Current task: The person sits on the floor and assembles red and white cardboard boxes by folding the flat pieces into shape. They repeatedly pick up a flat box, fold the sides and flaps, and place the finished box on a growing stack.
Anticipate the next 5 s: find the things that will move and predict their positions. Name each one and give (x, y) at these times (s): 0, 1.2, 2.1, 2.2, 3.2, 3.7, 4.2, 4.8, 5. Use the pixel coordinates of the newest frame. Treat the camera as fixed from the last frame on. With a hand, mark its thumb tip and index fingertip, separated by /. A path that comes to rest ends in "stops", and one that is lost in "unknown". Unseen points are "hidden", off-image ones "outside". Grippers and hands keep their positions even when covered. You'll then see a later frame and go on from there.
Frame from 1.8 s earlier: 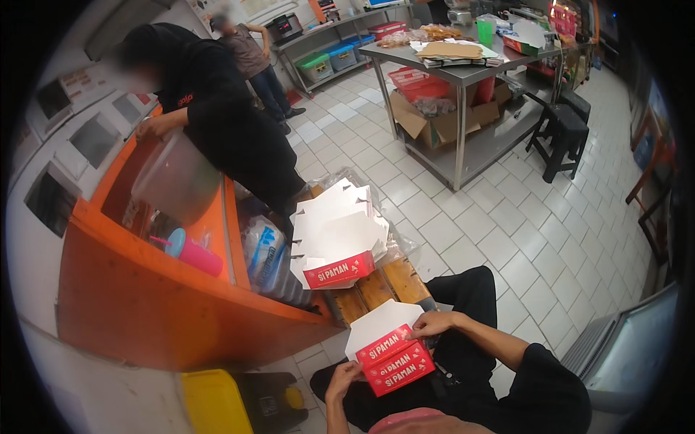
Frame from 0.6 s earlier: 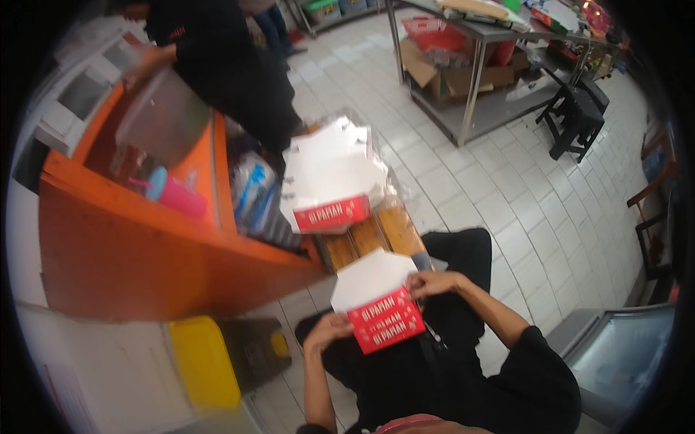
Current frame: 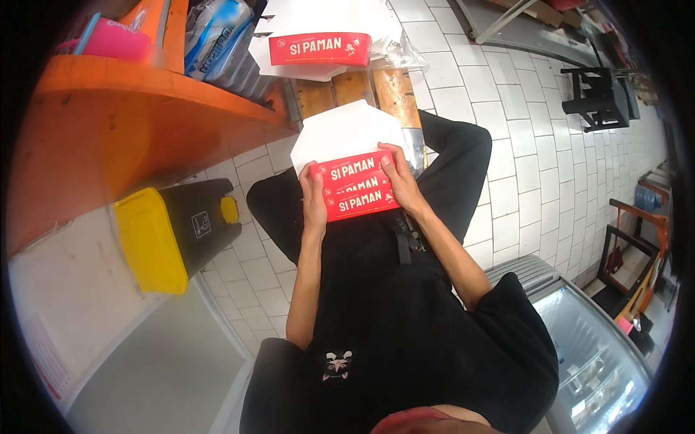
red and white cardboard box: (320, 33) (320, 33) (320, 23) (312, 45) (314, 100) (312, 125) (336, 109) (345, 99) (345, 107)
left hand: (315, 172)/(317, 163) (312, 172)/(312, 171) (247, 129)/(248, 113) (239, 115)/(242, 100) (225, 114)/(244, 109) (228, 130)/(244, 114) (268, 118)/(278, 106) (289, 105)/(293, 100) (287, 108)/(290, 104)
right hand: (384, 158)/(380, 148) (386, 151)/(383, 153) (370, 91)/(371, 82) (375, 112)/(377, 104) (386, 147)/(392, 144) (374, 156)/(392, 123) (415, 88)/(395, 72) (420, 98)/(426, 72) (423, 100)/(425, 76)

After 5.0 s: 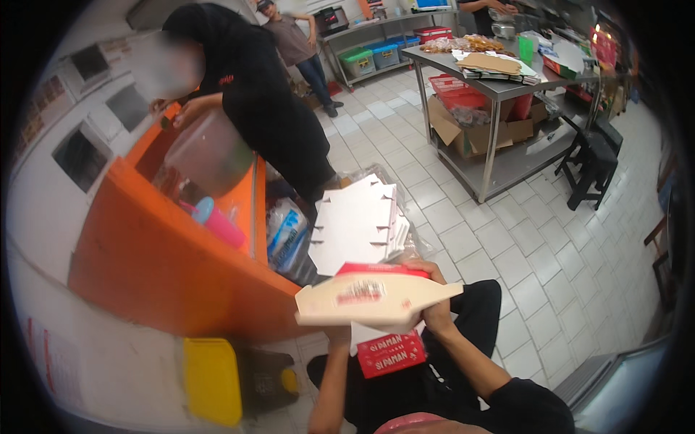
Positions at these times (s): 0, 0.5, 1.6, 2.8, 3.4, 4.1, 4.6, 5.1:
red and white cardboard box: (376, 295) (389, 298) (391, 300) (388, 319) (387, 325) (380, 327) stops
left hand: (340, 298)/(341, 295) (342, 297)/(347, 280) (362, 308)/(355, 292) (360, 336)/(367, 341) (359, 339)/(363, 356) (352, 338)/(359, 356) (354, 342)/(360, 351) (355, 349)/(352, 355)
right hand: (412, 282)/(412, 266) (438, 275)/(425, 260) (424, 283)/(418, 277) (405, 317)/(407, 311) (405, 322)/(417, 329) (399, 327)/(412, 329) (400, 332)/(415, 335) (405, 334)/(422, 338)

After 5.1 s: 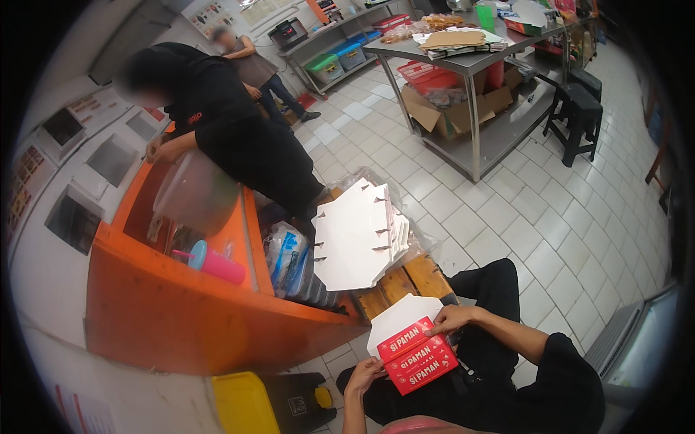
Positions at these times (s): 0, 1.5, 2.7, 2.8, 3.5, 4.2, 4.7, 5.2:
stack of nested red and white boxes: (421, 365) (416, 358) stops
red and white cardboard box: (352, 235) (352, 235) (352, 238) (350, 239) (360, 247) (383, 315) (359, 273) (380, 279)
left hand: (381, 360)/(379, 367) (379, 357)/(385, 352) (379, 357)/(367, 348) (384, 358)/(376, 348) (333, 326)/(356, 308) (318, 310)/(320, 303) (386, 316)/(387, 300) (384, 312)/(365, 296)
right hand: (427, 335)/(445, 334) (433, 319)/(427, 325) (367, 285)/(375, 264) (366, 284)/(375, 270) (423, 256)/(410, 250) (463, 322)/(440, 316) (413, 282)/(389, 270) (393, 282)/(381, 285)

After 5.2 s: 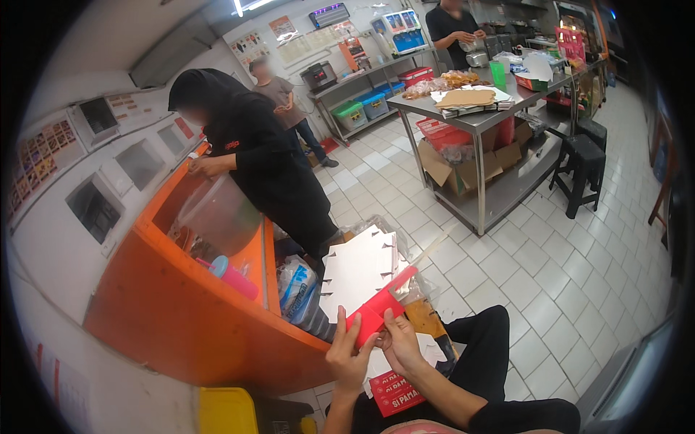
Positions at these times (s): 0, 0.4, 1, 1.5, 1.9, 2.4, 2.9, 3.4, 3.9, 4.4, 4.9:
red and white cardboard box: (378, 309) (379, 319) (365, 308) (381, 311) (369, 305) (371, 313) (395, 319) (394, 323) (374, 315) (353, 317) (383, 301)
left hand: (377, 336)/(363, 320) (378, 343)/(368, 328) (380, 357)/(381, 337) (392, 360)/(381, 344) (374, 361)/(381, 348) (375, 353)/(378, 337) (384, 349)/(372, 331) (390, 353)/(373, 334) (343, 342)/(314, 313) (309, 340)/(298, 322) (343, 346)/(327, 341)
right hand: (389, 312)/(378, 313) (386, 315)/(379, 318) (377, 331)/(373, 308) (375, 330)/(368, 320) (396, 317)/(386, 299) (399, 312)/(398, 309) (389, 326)/(388, 310) (387, 329)/(386, 316) (391, 301)/(405, 284) (382, 317)/(373, 310) (403, 305)/(402, 307)

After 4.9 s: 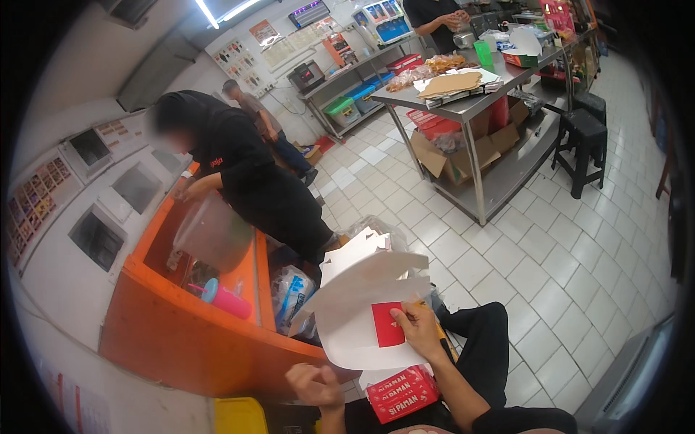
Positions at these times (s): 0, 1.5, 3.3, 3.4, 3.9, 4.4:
red and white cardboard box: (367, 315) (366, 321) (390, 323) (388, 326) (382, 359) (365, 349)
left hand: (328, 362)/(311, 358) (385, 338)/(374, 325) (388, 341)/(371, 324) (381, 342)/(361, 320) (325, 342)/(331, 324) (332, 360)/(334, 351)
right hand: (391, 316)/(391, 316) (396, 312)/(395, 308) (396, 319)/(382, 327) (396, 326)/(389, 333) (395, 332)/(388, 316) (398, 324)/(389, 310)

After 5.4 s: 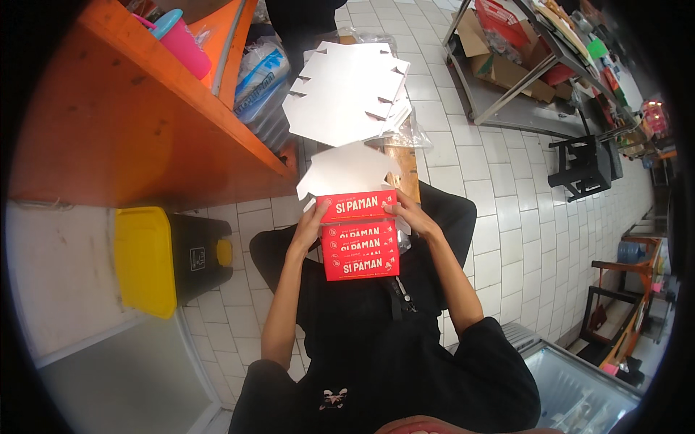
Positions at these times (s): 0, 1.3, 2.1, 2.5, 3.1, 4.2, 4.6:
red and white cardboard box: (356, 197) (343, 204) (345, 204) (347, 208) (350, 213) stops
left hand: (325, 202)/(329, 201) (307, 210)/(315, 226) (309, 214)/(315, 226) (312, 233)/(308, 237) (319, 231)/(314, 235) (319, 219)/(320, 227) (316, 218)/(319, 224)
right hand: (384, 207)/(381, 193) (371, 213)/(372, 208) (372, 213)/(380, 219) (375, 215)/(388, 223) (382, 219)/(398, 218) (389, 204)/(386, 214) (388, 204)/(386, 214)

